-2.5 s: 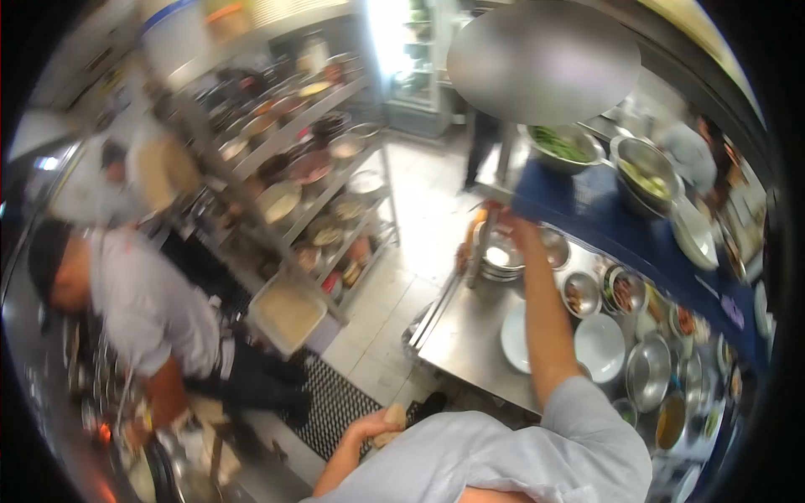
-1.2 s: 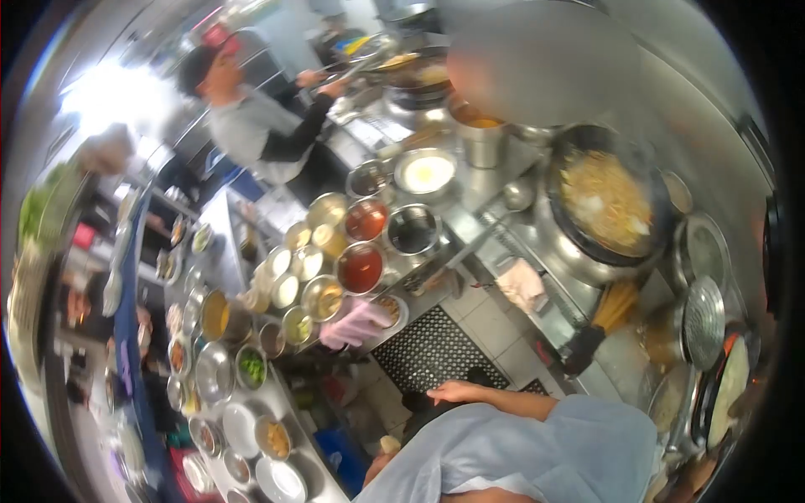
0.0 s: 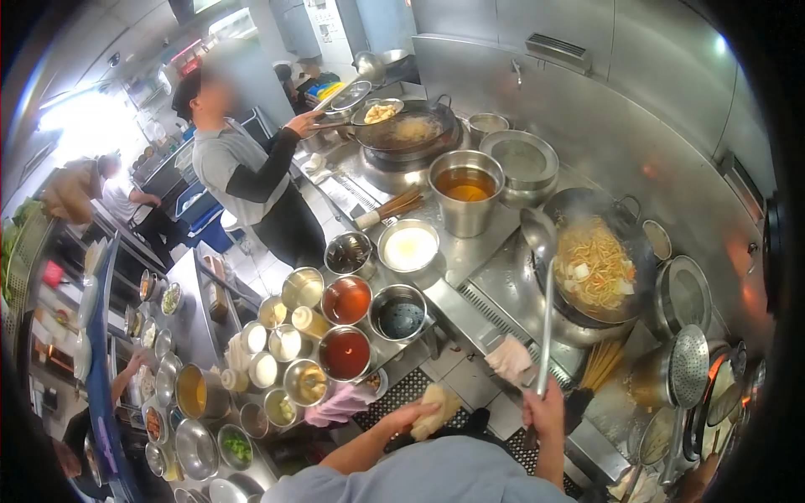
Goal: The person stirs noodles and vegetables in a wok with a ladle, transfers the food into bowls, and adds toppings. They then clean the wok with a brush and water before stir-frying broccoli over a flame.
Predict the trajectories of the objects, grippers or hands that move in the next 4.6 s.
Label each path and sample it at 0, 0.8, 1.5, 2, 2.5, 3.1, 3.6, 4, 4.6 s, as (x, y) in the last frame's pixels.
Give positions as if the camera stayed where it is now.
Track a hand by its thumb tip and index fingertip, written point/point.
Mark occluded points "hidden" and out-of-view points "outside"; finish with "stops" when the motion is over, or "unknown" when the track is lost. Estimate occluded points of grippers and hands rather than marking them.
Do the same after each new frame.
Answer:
black wok with noodles: (596, 258) (596, 258) (594, 268) (581, 277) (595, 265) (600, 253) stops
long steel ladle: (548, 296) (596, 281) (596, 329) (603, 302) (595, 328) (609, 340) (640, 295) (632, 306) (650, 298)
beige cloth: (434, 410) (507, 328) (555, 305) (523, 337) (550, 303) (551, 294) (474, 361) (470, 367) (481, 373)
left hand: (438, 405)/(444, 404) (499, 303)/(518, 320) (554, 296)/(561, 302) (535, 325)/(538, 317) (555, 295)/(559, 295) (557, 279)/(558, 286) (477, 350)/(478, 350) (475, 358)/(473, 357) (490, 367)/(489, 359)
right hand: (530, 396)/(536, 371) (592, 295)/(586, 293) (589, 393)/(576, 389) (591, 354)/(582, 350) (593, 388)/(581, 384) (596, 407)/(614, 376) (627, 345)/(632, 332) (611, 341)/(619, 329) (636, 339)/(641, 325)

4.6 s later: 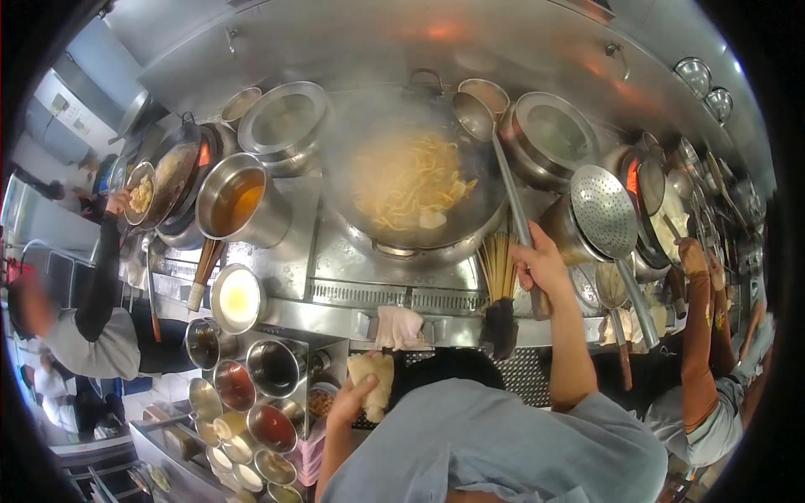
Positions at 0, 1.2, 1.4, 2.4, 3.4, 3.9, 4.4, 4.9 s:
black wok with noodles: (414, 174) (414, 174) (414, 174) (416, 209) (424, 205) (416, 165) (416, 171) (416, 171)
long steel ladle: (508, 182) (498, 182) (469, 189) (491, 295) (474, 244) (492, 284) (484, 190) (475, 234)
beige cloth: (372, 382) (359, 336) (380, 273) (403, 298) (414, 317) (399, 251) (382, 372) (355, 377)
left hand: (373, 377)/(372, 358) (333, 323)/(361, 310) (356, 255)/(384, 257) (402, 284)/(404, 278) (415, 303)/(414, 298) (396, 234)/(399, 234) (374, 369)/(387, 361) (340, 373)/(361, 364)
right hand: (515, 251)/(514, 224) (514, 241)/(508, 212) (471, 225)/(467, 202) (534, 374)/(528, 324) (512, 312)/(511, 271) (531, 364)/(532, 323) (477, 242)/(481, 225) (507, 323)/(499, 286)

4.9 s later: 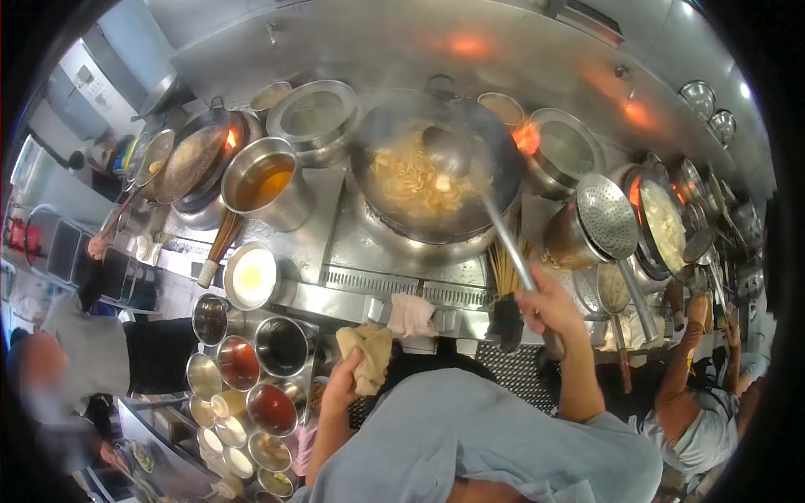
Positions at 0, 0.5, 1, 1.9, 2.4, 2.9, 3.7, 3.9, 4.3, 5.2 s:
black wok with noodles: (435, 169) (435, 169) (435, 169) (435, 169) (435, 169) (435, 169) (435, 169) (438, 165) (440, 183) (439, 199)
long steel ladle: (493, 216) (482, 234) (469, 239) (462, 237) outside outside (503, 205) (478, 226) (470, 228) (489, 221)
beige cloth: (367, 355) (381, 349) (379, 353) (416, 423) outside outside (418, 290) (416, 235) (431, 263) (431, 302)
left hand: (354, 347)/(374, 343) (372, 342)/(389, 340) (369, 345)/(384, 339) (411, 422)/(418, 412) outside/(420, 502) outside (392, 270)/(418, 273) (415, 219)/(421, 221) (427, 254)/(424, 248) (428, 280)/(426, 272)
right hand: (520, 298)/(513, 266) (506, 307)/(500, 280) (497, 295)/(484, 275) (527, 304)/(502, 280) outside outside (511, 249)/(505, 221) (507, 277)/(498, 248) (503, 305)/(491, 277) (514, 297)/(510, 263)

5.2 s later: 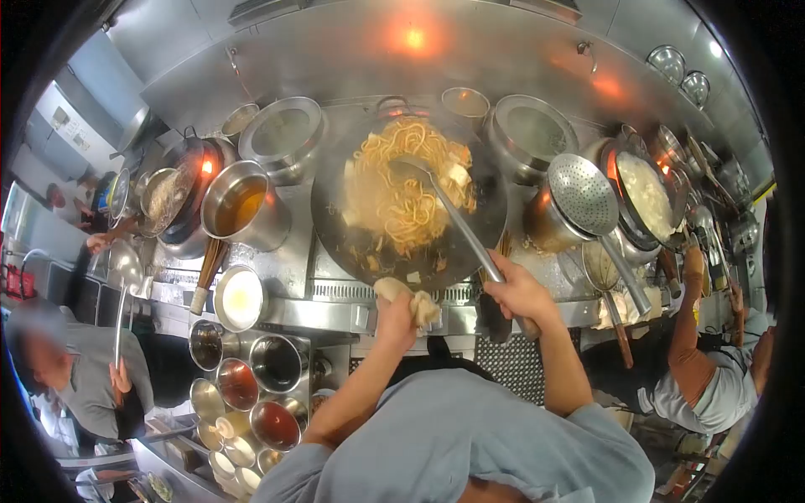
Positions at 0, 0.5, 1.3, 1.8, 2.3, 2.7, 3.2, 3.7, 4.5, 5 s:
black wok with noodles: (407, 201) (412, 184) (410, 195) (409, 194) (412, 190) (405, 196) (400, 190) (404, 175) stops
long steel ladle: (455, 216) (468, 229) (479, 221) (481, 209) (468, 259) (468, 261) (483, 263) (480, 175) (486, 178) (305, 196)
beige cloth: (411, 303) (406, 264) (404, 285) (405, 286) (404, 260) (399, 276) (395, 263) (396, 323) (460, 347) (372, 424)
left hand: (405, 282)/(403, 275) (401, 255)/(406, 250) (402, 277)/(400, 268) (403, 277)/(401, 266) (410, 261)/(412, 258) (399, 266)/(405, 264) (390, 252)/(396, 252) (387, 311)/(402, 309) (479, 343)/(473, 345) (383, 421)/(382, 409)
right hand: (490, 289)/(483, 254) (506, 290)/(494, 260) (512, 305)/(498, 276) (511, 306)/(505, 265) (525, 329)/(513, 286) (524, 327)/(512, 280) (537, 346)/(531, 297) (486, 233)/(487, 208) (521, 263)/(516, 227) (356, 239)/(344, 223)

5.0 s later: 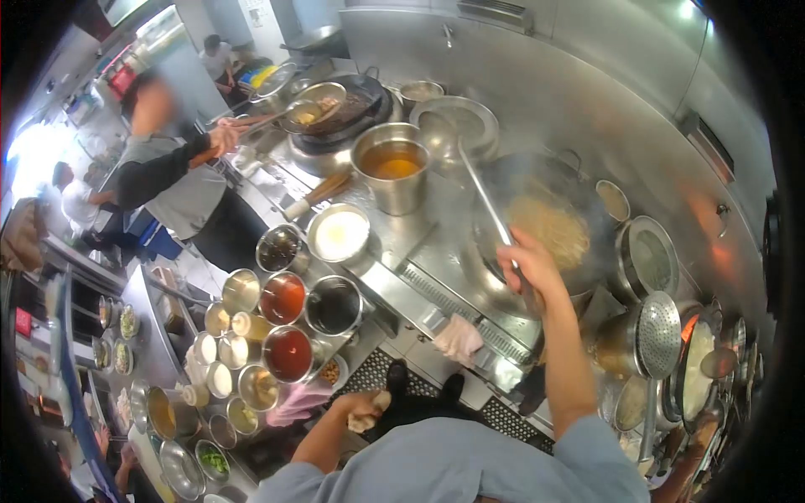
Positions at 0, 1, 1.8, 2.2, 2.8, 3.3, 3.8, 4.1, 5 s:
black wok with noodles: (543, 230) (543, 230) (543, 230) (543, 230) (543, 230) (545, 251) (549, 246) (545, 257) (547, 254)
long steel ladle: (481, 192) (484, 167) (641, 234) (663, 169) (587, 265) (573, 323) (573, 318) (567, 308) (568, 296)
beige cloth: (369, 410) (349, 412) (360, 387) (365, 379) (448, 323) (512, 304) (503, 302) (492, 329) (492, 324)
left hand: (380, 414)/(386, 404) (358, 413)/(356, 400) (361, 402)/(363, 392) (366, 389)/(373, 379) (438, 293)/(462, 307) (518, 285)/(526, 287) (508, 294)/(513, 295) (501, 317)/(505, 314) (500, 312)/(503, 315)
right hand: (500, 253)/(495, 234) (507, 198)/(489, 190) (652, 315)/(641, 283) (669, 273)/(659, 233) (569, 298)/(570, 290) (576, 394)/(581, 370) (573, 399)/(580, 366) (563, 366)/(568, 347) (566, 360)/(576, 336)

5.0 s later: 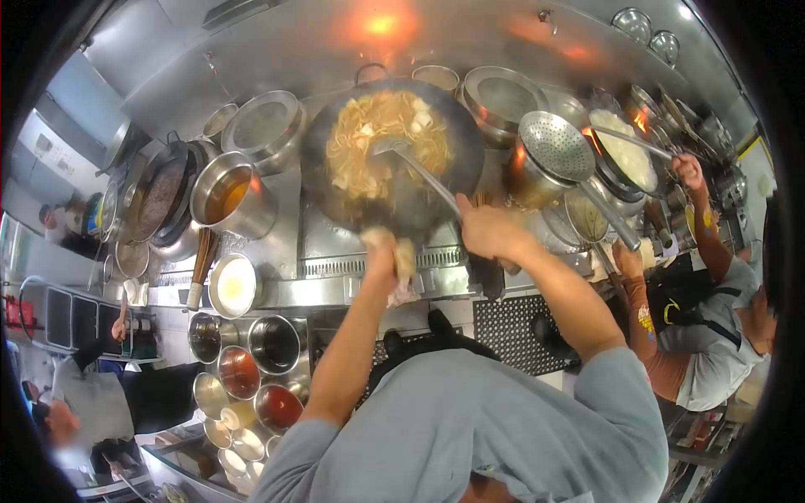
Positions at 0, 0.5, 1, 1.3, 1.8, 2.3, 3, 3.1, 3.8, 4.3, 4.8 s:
black wok with noodles: (392, 162) (389, 177) (380, 169) (387, 162) (382, 156) (393, 161) (372, 195) (365, 224) outside outside outside
long steel ladle: (431, 180) (448, 186) (449, 182) (439, 180) (474, 172) (439, 234) (429, 229) (428, 238) (394, 486) outside outside
beige cloth: (395, 254) (393, 281) (388, 251) (394, 252) (395, 263) (379, 265) (391, 277) (385, 300) (501, 484) (500, 479) (482, 443)
left hand: (393, 239)/(397, 239) (391, 249)/(399, 248) (389, 234)/(391, 230) (391, 232)/(394, 229) (389, 247)/(370, 238) (381, 250)/(381, 246) (396, 272)/(395, 268) (393, 290)/(391, 285) (496, 486)/(481, 488) (495, 487)/(488, 489) (481, 454)/(480, 453)
right hand: (476, 231)/(468, 205) (495, 229)/(488, 210) (503, 233)/(492, 203) (474, 229)/(477, 212) (476, 213)/(480, 219) (458, 286)/(446, 297) (456, 246)/(452, 256) (459, 250)/(460, 256) (428, 443)/(426, 447) (396, 495)/(393, 497) outside

